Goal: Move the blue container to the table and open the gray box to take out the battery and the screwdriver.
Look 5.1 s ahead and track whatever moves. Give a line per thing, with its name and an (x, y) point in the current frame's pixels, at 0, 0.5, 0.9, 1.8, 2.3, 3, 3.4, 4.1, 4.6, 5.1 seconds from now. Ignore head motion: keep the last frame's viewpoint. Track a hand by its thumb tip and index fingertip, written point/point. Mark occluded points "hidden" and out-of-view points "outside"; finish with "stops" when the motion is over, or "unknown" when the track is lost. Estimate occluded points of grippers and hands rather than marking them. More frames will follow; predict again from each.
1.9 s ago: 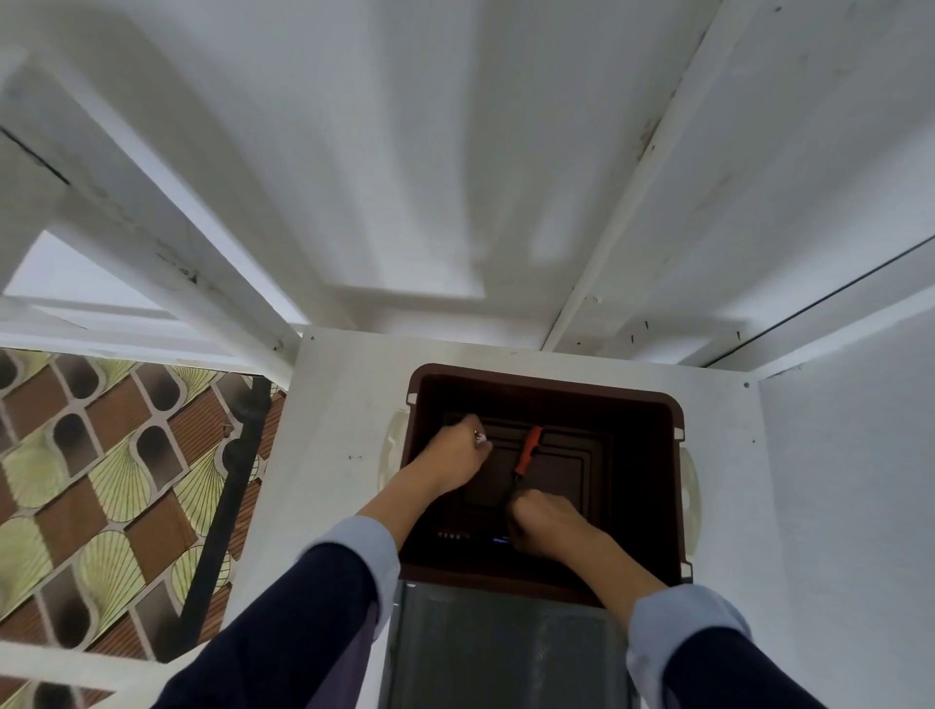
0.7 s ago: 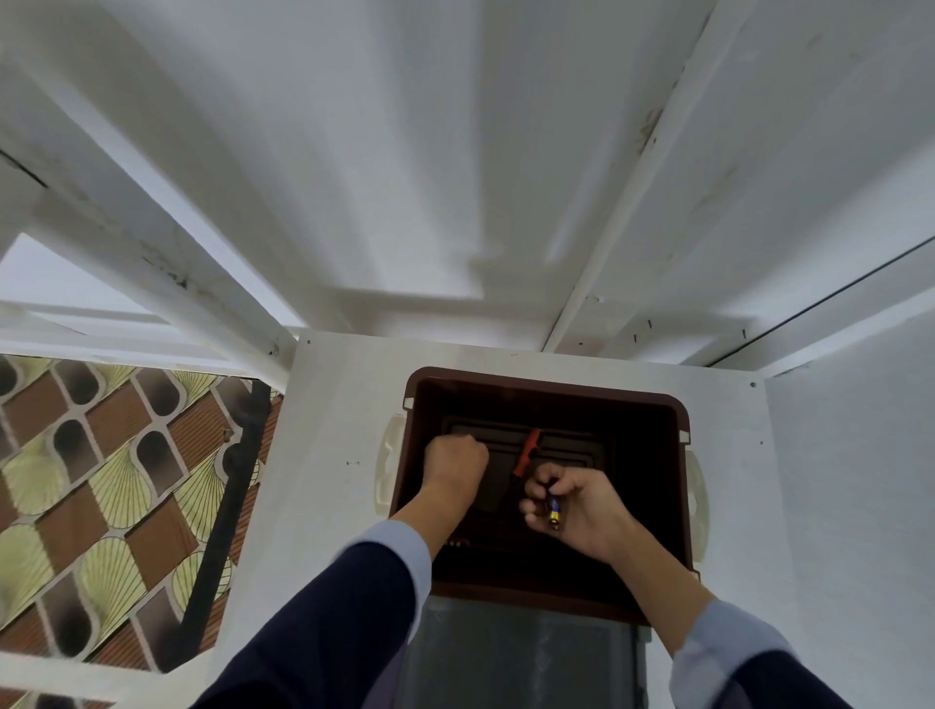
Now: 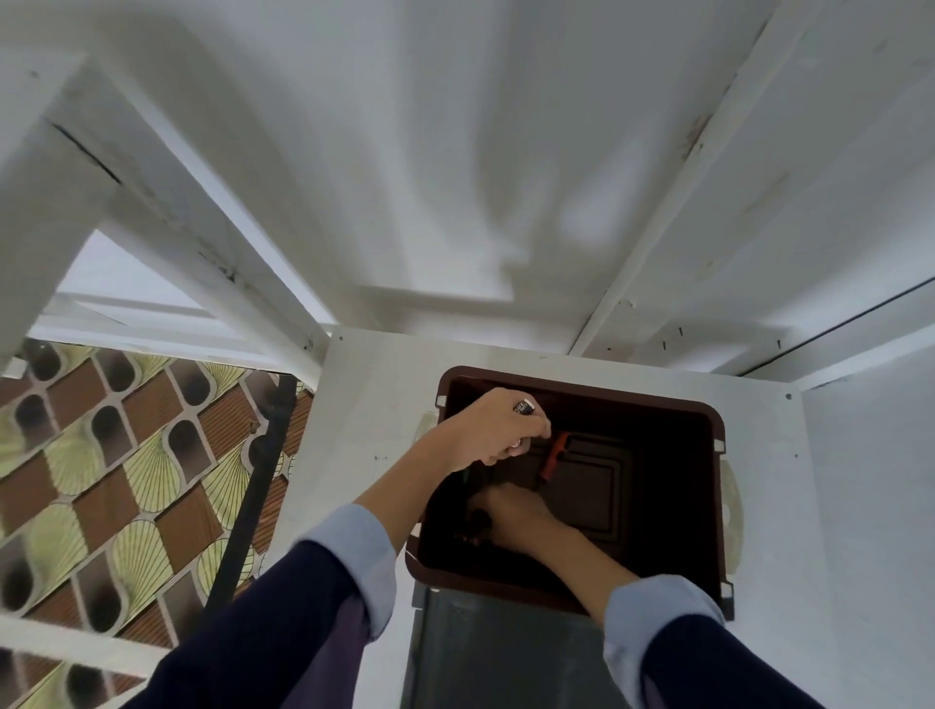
red-handled screwdriver: (551, 466) (551, 466) (551, 466) (561, 450) (565, 443) (595, 422) hidden hidden hidden hidden
bunch of green, blue and red batteries: (570, 518) (553, 512) (540, 507) (526, 453) (642, 508) (692, 464) hidden hidden hidden hidden
bunch of silver and black batteries: (523, 409) (492, 407) (501, 404) (490, 381) (516, 381) (565, 382) hidden hidden hidden hidden
left hand: (539, 427)/(544, 438) (510, 416)/(510, 426) (515, 409)/(515, 427) (532, 392)/(506, 409) (580, 459)/(544, 447) (617, 382)/(601, 390) unknown
right hand: (476, 531)/(465, 516) (483, 530)/(455, 521) (507, 484)/(508, 487) (496, 472)/(515, 440) (621, 480)/(614, 472) (674, 408)/(638, 412) unknown

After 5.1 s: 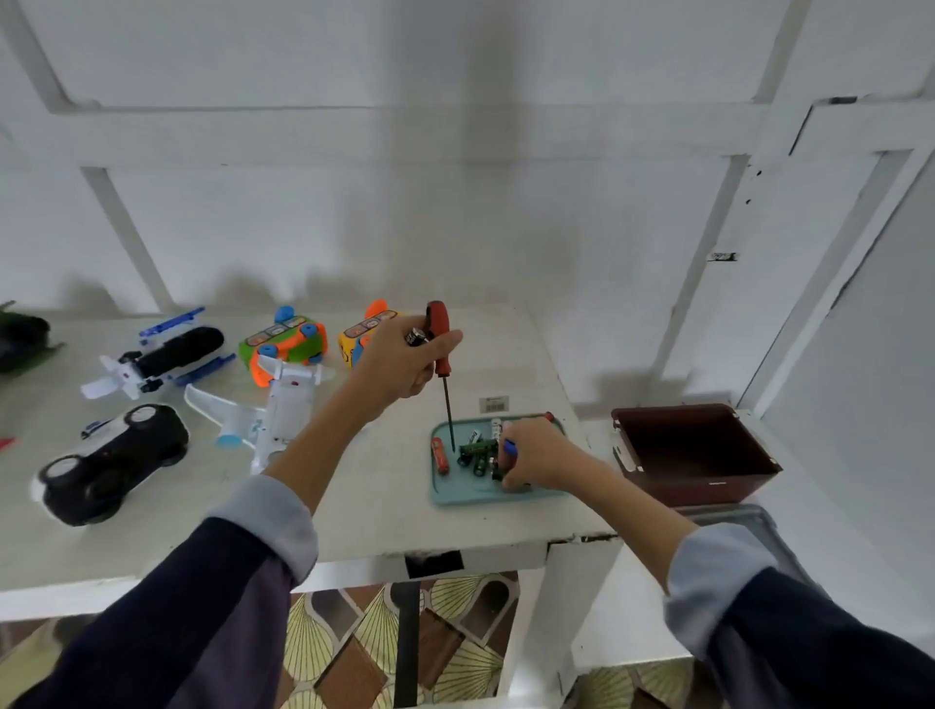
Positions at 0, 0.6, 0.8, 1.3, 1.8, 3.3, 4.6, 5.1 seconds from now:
red-handled screwdriver: (443, 368) (445, 378) (448, 389) (448, 383) (429, 377) (490, 380) (560, 388) (539, 390)
bunch of green, blue and red batteries: (505, 456) (499, 411) (498, 413) (535, 420) (464, 457) (494, 474) stops
bunch of silver and black batteries: (416, 336) (421, 349) (425, 362) (421, 356) (403, 350) (464, 351) (476, 400) (460, 419)
left hand: (456, 334)/(440, 350) (457, 344)/(447, 356) (461, 358)/(451, 369) (457, 350)/(448, 366) (439, 343)/(426, 358) (506, 359)/(487, 376) (494, 399)/(483, 410) (468, 423)/(459, 411)
right hand: (503, 480)/(503, 467) (480, 407)/(500, 412) (478, 409)/(501, 416) (532, 431)/(513, 412) (457, 462)/(455, 451) (488, 337)/(482, 345) (556, 343)/(548, 350) (533, 348)/(525, 355)

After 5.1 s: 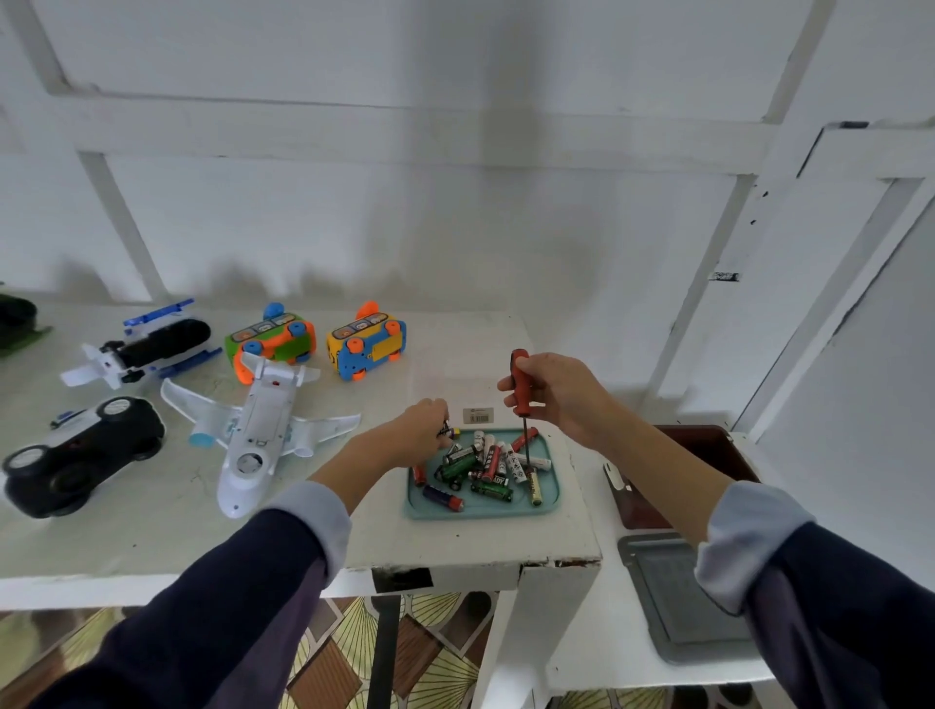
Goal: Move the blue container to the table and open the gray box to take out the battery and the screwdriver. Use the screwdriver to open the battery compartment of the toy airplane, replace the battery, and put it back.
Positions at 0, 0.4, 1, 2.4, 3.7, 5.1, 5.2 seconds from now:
red-handled screwdriver: (522, 406) (524, 408) (530, 412) (328, 375) (291, 310) (298, 328) (301, 329)
bunch of silver and black batteries: (443, 430) (439, 413) (441, 454) stops
white toy airplane: (262, 427) (262, 427) (262, 427) (262, 427) (251, 343) (238, 290) (239, 290)
white battery cover: (266, 414) (266, 414) (266, 414) (266, 414) (262, 327) (250, 278) (252, 279)
left hand: (450, 435)/(443, 421) (450, 415)/(431, 408) (458, 427)/(444, 425) (204, 389)/(186, 451) (237, 327)/(263, 325) (238, 284)/(234, 273) (241, 284)/(234, 271)
right hand: (518, 363)/(510, 369) (519, 363)/(513, 370) (524, 367)/(519, 373) (339, 378)/(328, 386) (303, 326)/(288, 324) (303, 330)/(300, 340) (305, 328)/(303, 337)

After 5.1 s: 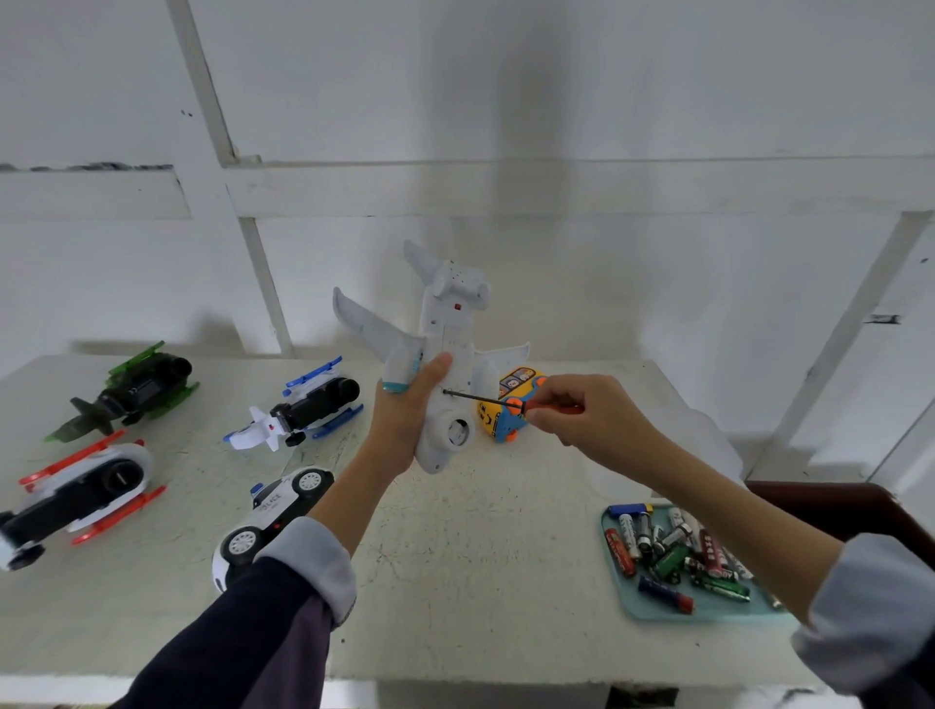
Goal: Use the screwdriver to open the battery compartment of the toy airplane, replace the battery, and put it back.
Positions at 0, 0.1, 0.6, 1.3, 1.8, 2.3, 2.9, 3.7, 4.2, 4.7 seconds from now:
red-handled screwdriver: (523, 406) (525, 407) (527, 399) (533, 388) (533, 386) (534, 391) (535, 395) (539, 389) (540, 401) (541, 405)
white toy airplane: (447, 363) (448, 363) (446, 357) (450, 336) (452, 343) (454, 350) (459, 355) (461, 355) (460, 354) (460, 364)
white battery cover: (456, 349) (458, 350) (458, 347) (461, 325) (463, 333) (467, 343) (472, 346) (474, 344) (473, 343) (469, 353)
left hand: (445, 356)/(441, 344) (448, 356)/(442, 343) (454, 355)/(438, 349) (457, 333)/(443, 329) (455, 327)/(448, 334) (455, 338)/(448, 344) (458, 339)/(452, 348) (463, 342)/(452, 348) (466, 336)/(455, 344) (454, 342)/(465, 343)
right hand: (530, 409)/(526, 419) (531, 407)/(526, 415) (520, 397)/(528, 409) (535, 380)/(542, 424) (534, 380)/(543, 414) (525, 397)/(542, 399) (522, 383)/(538, 413) (529, 392)/(532, 386) (549, 410)/(537, 392) (533, 402)/(512, 396)

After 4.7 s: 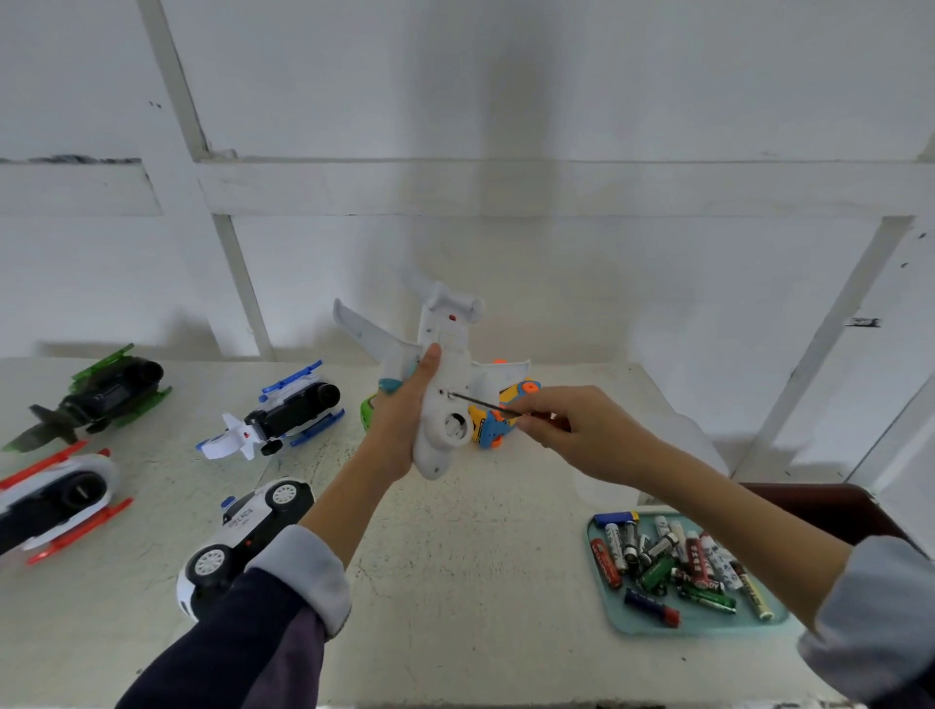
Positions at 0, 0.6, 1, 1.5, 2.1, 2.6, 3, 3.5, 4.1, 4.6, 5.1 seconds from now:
red-handled screwdriver: (526, 415) (525, 419) (516, 416) (517, 418) (531, 422) (533, 428) (531, 436) stops
white toy airplane: (443, 371) (453, 378) (454, 374) (458, 374) (456, 378) (461, 383) (460, 376) (467, 380) (469, 380) (464, 381) (478, 397)
white battery cover: (451, 360) (459, 364) (457, 359) (462, 357) (464, 364) (466, 369) (468, 363) (475, 365) (475, 364) (471, 367) (484, 381)
left hand: (435, 349)/(447, 349) (441, 356)/(472, 367) (442, 353)/(470, 365) (444, 356)/(470, 362) (450, 363)/(471, 367) (459, 371)/(468, 366) (454, 357)/(473, 358) (462, 364)/(479, 359) (459, 364)/(487, 366) (459, 371)/(472, 367) (476, 382)/(487, 376)
right hand: (517, 412)/(496, 405) (521, 415)/(503, 412) (523, 421)/(511, 423) (528, 426)/(518, 418) (537, 424)/(522, 425) (535, 417)/(528, 430) (530, 433)/(515, 429) (532, 425)/(515, 425) (537, 435)/(527, 433) (542, 432)/(530, 433) (522, 430)/(513, 383)

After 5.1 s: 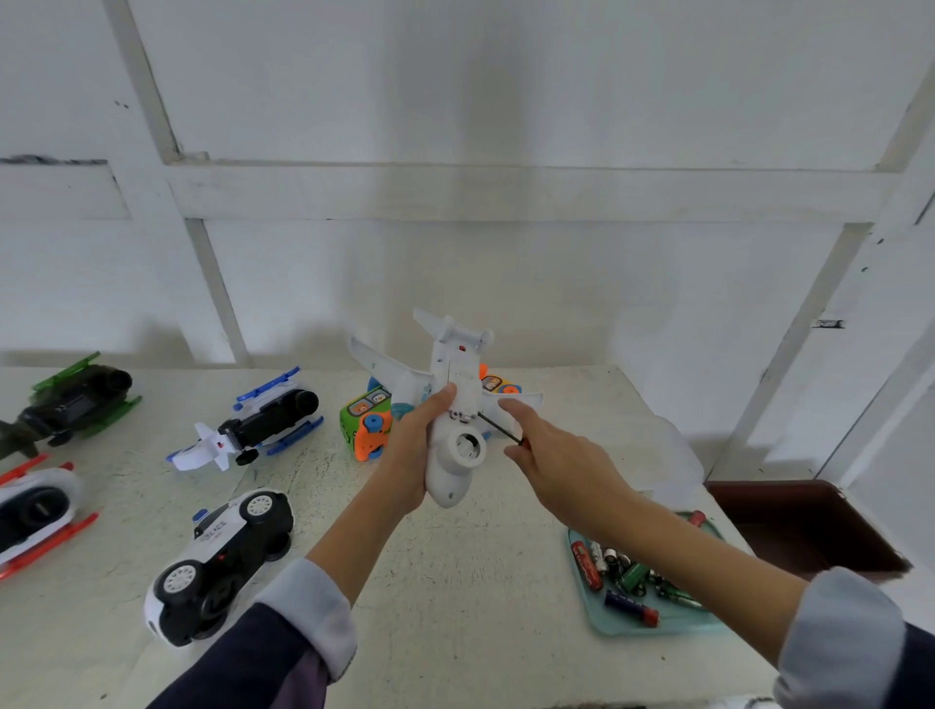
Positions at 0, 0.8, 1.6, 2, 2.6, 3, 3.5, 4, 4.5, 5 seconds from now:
red-handled screwdriver: (517, 440) hidden hidden hidden hidden hidden hidden (503, 536) (560, 528) (591, 390)
white toy airplane: (457, 402) (467, 431) (462, 433) (462, 432) (460, 439) (453, 442) (396, 441) (376, 460) (402, 443) (509, 419)
white battery cover: (463, 386) (474, 407) (471, 410) (471, 409) (471, 413) (468, 422) (481, 464) (473, 526) stops
left hand: (455, 388)/(467, 381) (467, 408)/(483, 413) (459, 413)/(474, 418) (463, 409)/(478, 416) (459, 416)/(472, 424) (451, 417)/(470, 421) (395, 415)/(406, 415) (378, 434)/(386, 432) (400, 414)/(405, 400) (502, 379)/(522, 391)
right hand: (501, 435)/(492, 388) (513, 478)/(483, 411) (493, 448)/(469, 400) (490, 459)/(477, 397) (492, 448)/(464, 401) (491, 434)/(464, 398) (506, 466)/(473, 445) (496, 530)/(471, 492) (549, 534)/(536, 509) (590, 380)/(621, 399)

